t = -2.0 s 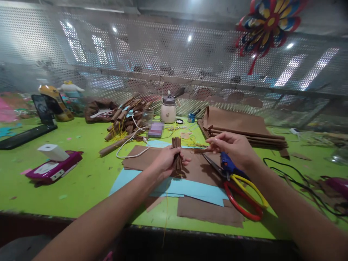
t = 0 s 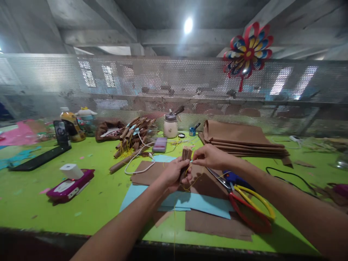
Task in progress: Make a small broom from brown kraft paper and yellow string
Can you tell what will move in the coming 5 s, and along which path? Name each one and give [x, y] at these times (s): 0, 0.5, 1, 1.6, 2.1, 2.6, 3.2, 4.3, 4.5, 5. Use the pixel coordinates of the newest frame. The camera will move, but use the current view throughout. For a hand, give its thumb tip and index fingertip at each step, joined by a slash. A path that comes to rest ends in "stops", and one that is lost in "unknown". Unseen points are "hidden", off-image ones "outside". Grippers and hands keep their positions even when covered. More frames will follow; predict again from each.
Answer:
folded brown paper bundle: [185, 162] [178, 161] [182, 163] [178, 157] [181, 159] [185, 158] [188, 160] [171, 155] stops
yellow string: [186, 185] [183, 186] [184, 187] [181, 186] [184, 186] [185, 186] [186, 187] [177, 181] [181, 181] [181, 184]
left hand: [192, 162]/[189, 162] [184, 157]/[182, 157] [188, 158]/[188, 159] [184, 153]/[181, 153] [189, 157]/[187, 157] [192, 159]/[191, 160] [193, 161]/[192, 164] [174, 152]/[173, 151] stops
right hand: [194, 163]/[193, 165] [195, 192]/[196, 195] [186, 162]/[184, 166] [193, 180]/[189, 185] [190, 157]/[189, 160] [193, 148]/[196, 149] [194, 146]/[199, 148] [178, 181]/[181, 187] [182, 177]/[181, 185] [182, 180]/[184, 188]

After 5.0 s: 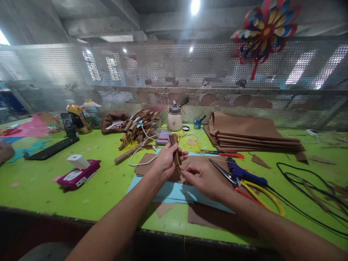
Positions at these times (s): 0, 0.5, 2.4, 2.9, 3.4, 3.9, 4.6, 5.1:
folded brown paper bundle: [175, 149] [175, 149] [170, 136] [170, 142] [177, 142] [175, 147] [192, 155] [198, 175]
yellow string: [183, 178] [183, 178] [183, 170] [176, 178] [181, 175] [179, 194] [190, 195] [191, 209]
left hand: [178, 145]/[177, 144] [178, 145]/[177, 145] [175, 136]/[179, 135] [174, 139]/[177, 138] [178, 139]/[183, 138] [179, 145]/[182, 144] [200, 154]/[203, 160] [209, 176]/[204, 184]
right hand: [185, 173]/[186, 182] [189, 176]/[190, 184] [180, 160]/[178, 159] [190, 161]/[189, 166] [183, 166]/[183, 174] [198, 256]/[200, 258] [195, 146]/[201, 154] [212, 177]/[204, 176]

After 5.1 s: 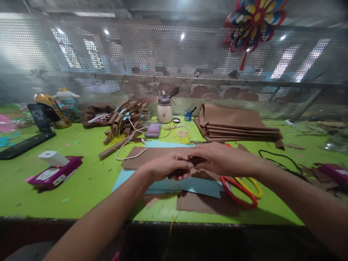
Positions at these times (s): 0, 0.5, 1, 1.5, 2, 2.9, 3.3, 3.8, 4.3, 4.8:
folded brown paper bundle: [185, 167] [186, 144] [191, 148] [187, 150] [181, 149] [191, 154] [190, 157] [183, 157] [177, 151] [177, 150]
yellow string: [177, 199] [177, 195] [184, 192] [182, 186] [181, 190] [183, 192] [182, 193] [179, 192] [181, 189] [181, 189]
left hand: [196, 167]/[191, 175] [153, 119]/[153, 126] [194, 146]/[199, 152] [186, 144]/[189, 144] [180, 142]/[186, 143] [196, 151]/[197, 157] [197, 152]/[197, 158] [186, 155]/[192, 160] [179, 151]/[184, 154] [179, 151]/[184, 153]
right hand: [198, 167]/[190, 167] [201, 153]/[199, 153] [195, 156]/[192, 156] [188, 160]/[188, 151] [184, 171]/[189, 178] [196, 147]/[190, 134] [194, 146]/[188, 141] [189, 143]/[186, 142] [216, 129]/[219, 135] [236, 164]/[228, 156]

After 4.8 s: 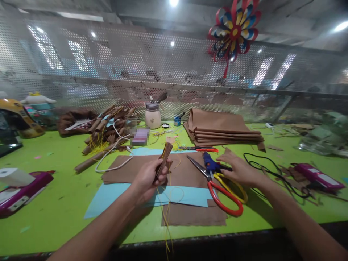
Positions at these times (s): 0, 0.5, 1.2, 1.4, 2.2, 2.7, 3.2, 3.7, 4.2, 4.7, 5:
folded brown paper bundle: [163, 159] [161, 161] [166, 164] [167, 165] [167, 165] [167, 166] stops
yellow string: [166, 203] [162, 203] [164, 210] stops
blue hot glue gun: [213, 165] [216, 163] [194, 157] [196, 158] [196, 162] [198, 153] [200, 151] [199, 157] [200, 153] [199, 161] [200, 154]
left hand: [165, 161]/[171, 163] [163, 162]/[169, 163] [166, 165]/[173, 166] [167, 165]/[175, 167] [167, 168]/[171, 172] [168, 168]/[175, 169] stops
right hand: [222, 170]/[215, 163] [224, 170]/[214, 165] [197, 166]/[192, 169] [198, 166]/[195, 171] [199, 170]/[200, 177] [201, 162]/[204, 170] [202, 159]/[203, 166] [203, 166]/[204, 172] [203, 161]/[204, 168] [202, 169]/[204, 175] [203, 162]/[204, 170]

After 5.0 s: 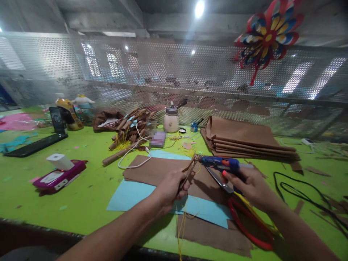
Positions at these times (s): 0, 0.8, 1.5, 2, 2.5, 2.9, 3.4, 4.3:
folded brown paper bundle: [188, 173] [187, 174] [188, 173] [188, 174] [188, 174] [186, 171] [189, 169] [193, 180]
blue hot glue gun: [222, 164] [220, 166] [219, 172] [218, 176] [219, 174] [233, 161] [236, 175] [245, 184]
left hand: [189, 175]/[196, 176] [188, 175]/[196, 176] [188, 176]/[196, 176] [189, 178]/[196, 177] [188, 179]/[195, 177] [188, 172]/[195, 173] [189, 173]/[196, 171] [191, 169]/[196, 186]
right hand: [226, 174]/[227, 183] [225, 178]/[226, 186] [224, 181]/[226, 190] [222, 185]/[221, 191] [223, 184]/[222, 190] [231, 166]/[227, 156] [238, 176]/[228, 161] [201, 159]/[198, 156]

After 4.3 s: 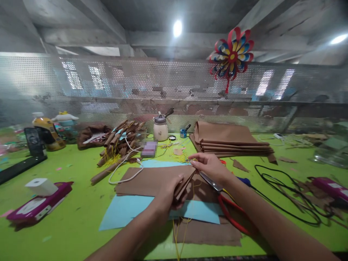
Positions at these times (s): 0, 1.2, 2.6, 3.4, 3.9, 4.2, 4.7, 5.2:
folded brown paper bundle: [185, 184] [185, 184] [168, 168] [170, 167] [170, 167] [170, 168] stops
yellow string: [179, 228] [179, 227] [172, 215] [172, 214] [173, 207] [173, 214] [173, 213] [172, 209]
left hand: [182, 174]/[189, 190] [188, 180]/[191, 187] [169, 165]/[176, 165] [171, 165]/[175, 164] [169, 167]/[175, 168] [169, 166]/[174, 169] [172, 168]/[177, 173] [171, 170]/[174, 173]
right hand: [190, 163]/[188, 161] [193, 162]/[192, 155] [213, 154]/[213, 158] [169, 202]/[169, 201] [174, 224]/[178, 248] outside [213, 176]/[215, 179] [198, 160]/[198, 161]

